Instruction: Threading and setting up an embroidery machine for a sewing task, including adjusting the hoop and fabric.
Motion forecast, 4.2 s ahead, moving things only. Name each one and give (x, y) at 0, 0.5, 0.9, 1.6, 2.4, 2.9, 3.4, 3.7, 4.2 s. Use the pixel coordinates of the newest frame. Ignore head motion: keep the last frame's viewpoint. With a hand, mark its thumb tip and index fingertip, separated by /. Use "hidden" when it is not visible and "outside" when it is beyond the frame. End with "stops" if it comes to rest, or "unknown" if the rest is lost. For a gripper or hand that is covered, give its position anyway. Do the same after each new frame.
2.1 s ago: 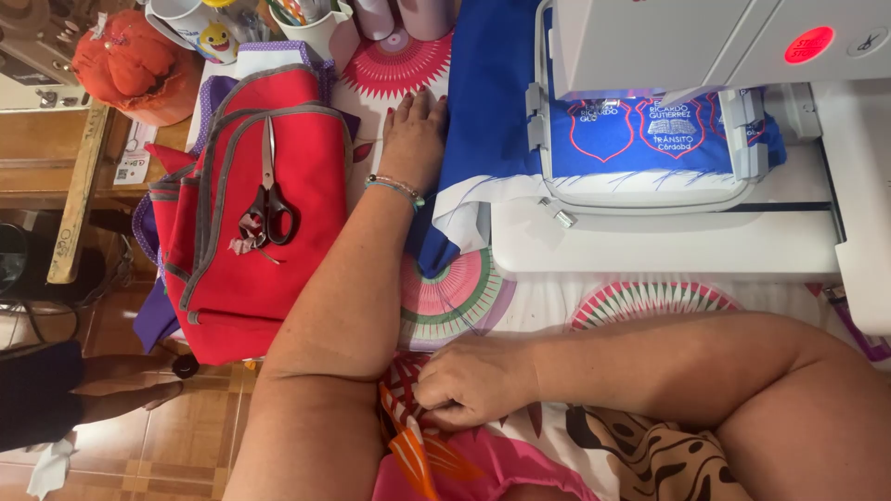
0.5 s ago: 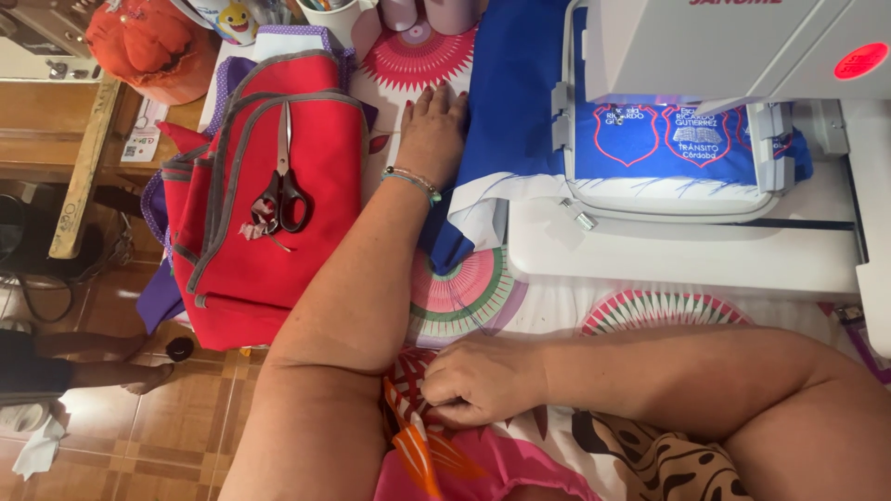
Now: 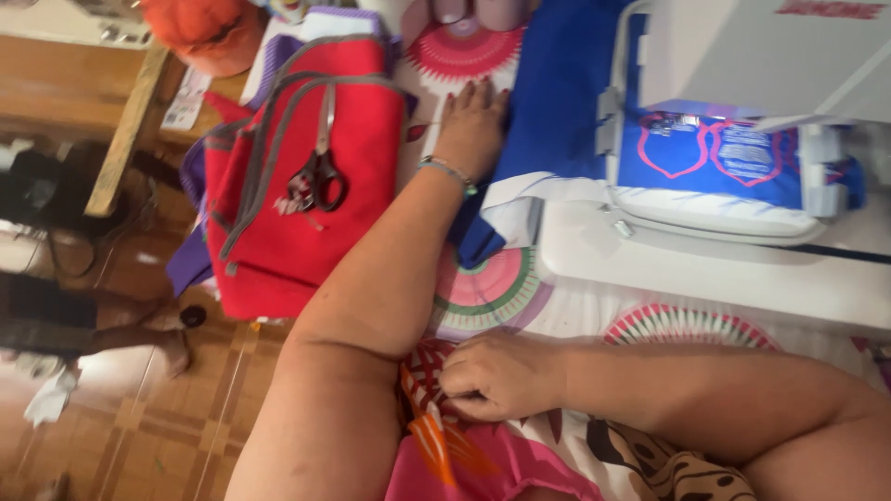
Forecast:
left hand: (496, 119)/(505, 90) (503, 114)/(509, 86) (503, 112)/(508, 86) (501, 111)/(508, 86) (499, 113)/(505, 86) (487, 102)/(489, 104) (491, 95)/(494, 92) (489, 85)/(494, 56) (488, 79)/(495, 35)
right hand: (448, 400)/(477, 392) (453, 395)/(477, 391) (450, 394)/(474, 389) (448, 394)/(396, 359) (447, 314)/(420, 249) (461, 288)/(439, 227) (470, 277)/(457, 247) (470, 286)/(454, 249) (462, 271)/(441, 238)

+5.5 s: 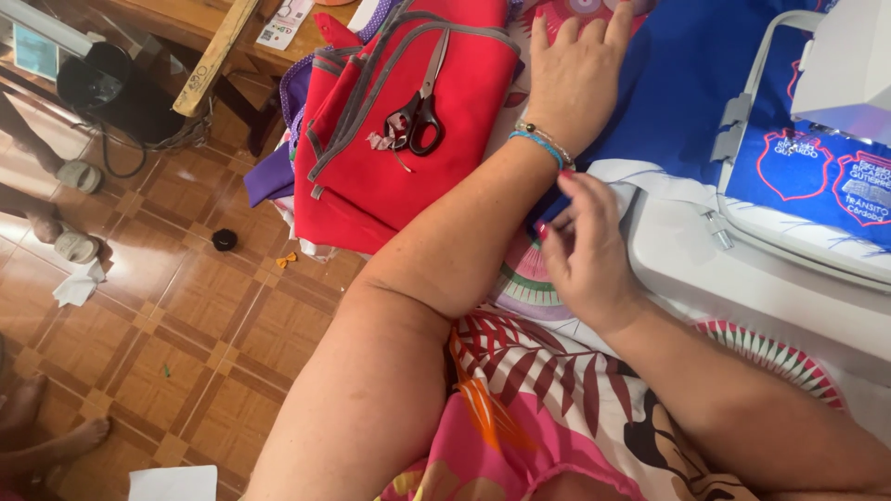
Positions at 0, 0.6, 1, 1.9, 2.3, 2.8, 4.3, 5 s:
left hand: (597, 51)/outside (605, 39)/outside (629, 43)/outside (653, 61)/(652, 9) (656, 65)/(658, 19) (644, 64)/(655, 24) (651, 77)/(682, 53) (653, 69)/(688, 23)
right hand: (556, 228)/(562, 179) (557, 168)/(568, 173) (570, 177)/(574, 181) (551, 189)/(560, 185) (543, 198)/(559, 185) (573, 182)/(580, 180) stops

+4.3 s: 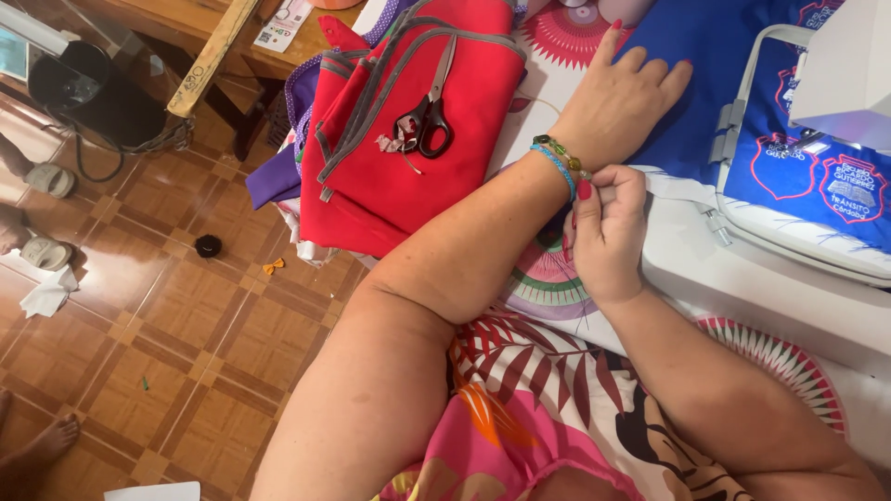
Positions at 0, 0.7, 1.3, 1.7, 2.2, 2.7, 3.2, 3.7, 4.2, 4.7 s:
left hand: (655, 85)/(685, 62) (656, 77)/(690, 34) (654, 75)/(687, 51) (634, 66)/(643, 54) (637, 88)/(639, 81) (639, 95)/(648, 77) (644, 99)/(646, 85) (617, 76)/(626, 73) (626, 79)/(633, 76) (631, 74)/(648, 62)
right hand: (589, 185)/(596, 188) (587, 186)/(593, 187) (580, 191)/(587, 185) (494, 289)/(511, 295) (525, 234)/(556, 155) (532, 221)/(578, 142) (526, 221)/(545, 161) (491, 285)/(497, 234) (511, 254)/(544, 184) (480, 354)/(495, 349)

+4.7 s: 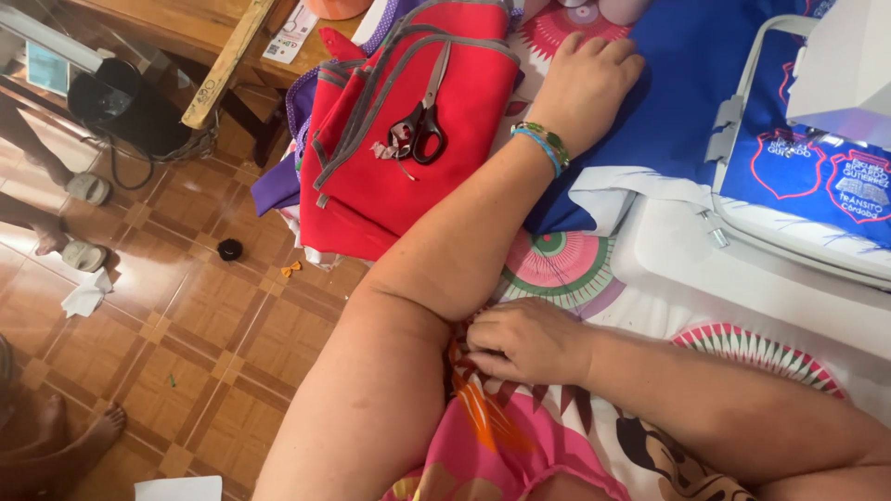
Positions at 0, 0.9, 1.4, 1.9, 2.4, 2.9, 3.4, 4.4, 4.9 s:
left hand: (626, 73)/(644, 59) (611, 86)/(626, 71) (587, 110)/(604, 85) (592, 111)/(605, 83) (591, 111)/(605, 84) (591, 112)/(607, 85) (588, 112)/(607, 86) stops
right hand: (473, 357)/(488, 353) (477, 359)/(490, 352) (477, 355)/(474, 347) (478, 358)/(479, 348) (476, 357)/(478, 348) (475, 357)/(478, 348) (475, 356)/(479, 348) (473, 356)/(481, 348) (875, 184)/outside

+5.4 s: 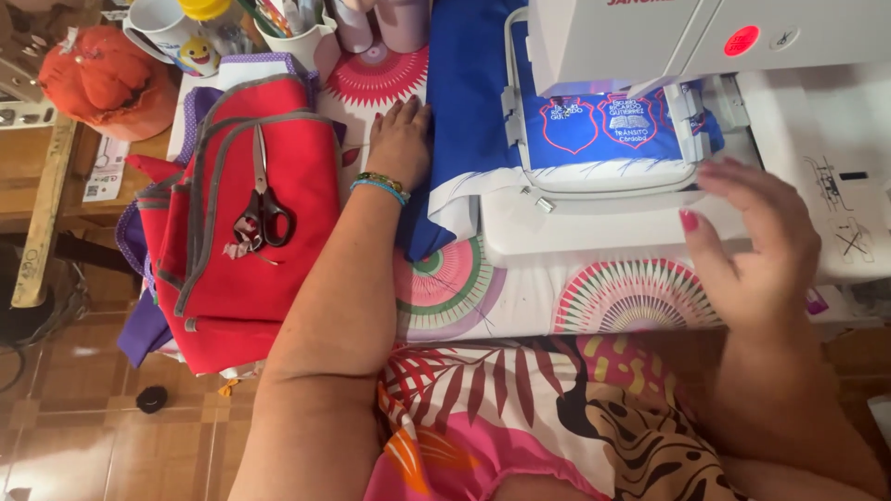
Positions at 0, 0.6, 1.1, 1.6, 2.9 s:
left hand: (422, 131)/(428, 104) (422, 117)/(414, 94) (428, 118)/(415, 96) (427, 88)/(431, 85) (501, 151)/(495, 90)
right hand: (694, 204)/(703, 181) (775, 155)/(765, 140) (799, 33)/(796, 60) (727, 157)/(714, 84) (734, 134)/(729, 85)

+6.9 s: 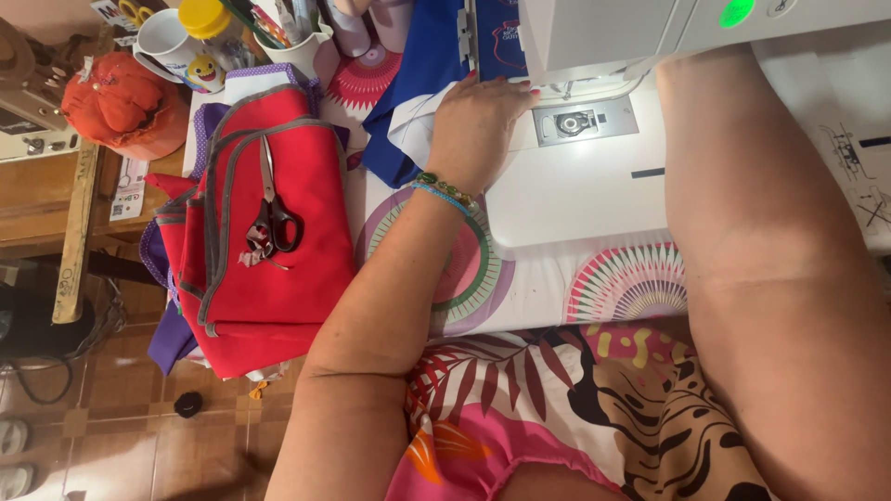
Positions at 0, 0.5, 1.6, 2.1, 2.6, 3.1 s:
small clear bobbin: (569, 124) (569, 124) (573, 125) (581, 156) (578, 166) (580, 185)
left hand: (514, 110)/(536, 95) (519, 106)/(531, 90) (503, 116)/(520, 98) (557, 163)/(563, 142) (545, 152)/(552, 139) (375, 68)/(360, 42)

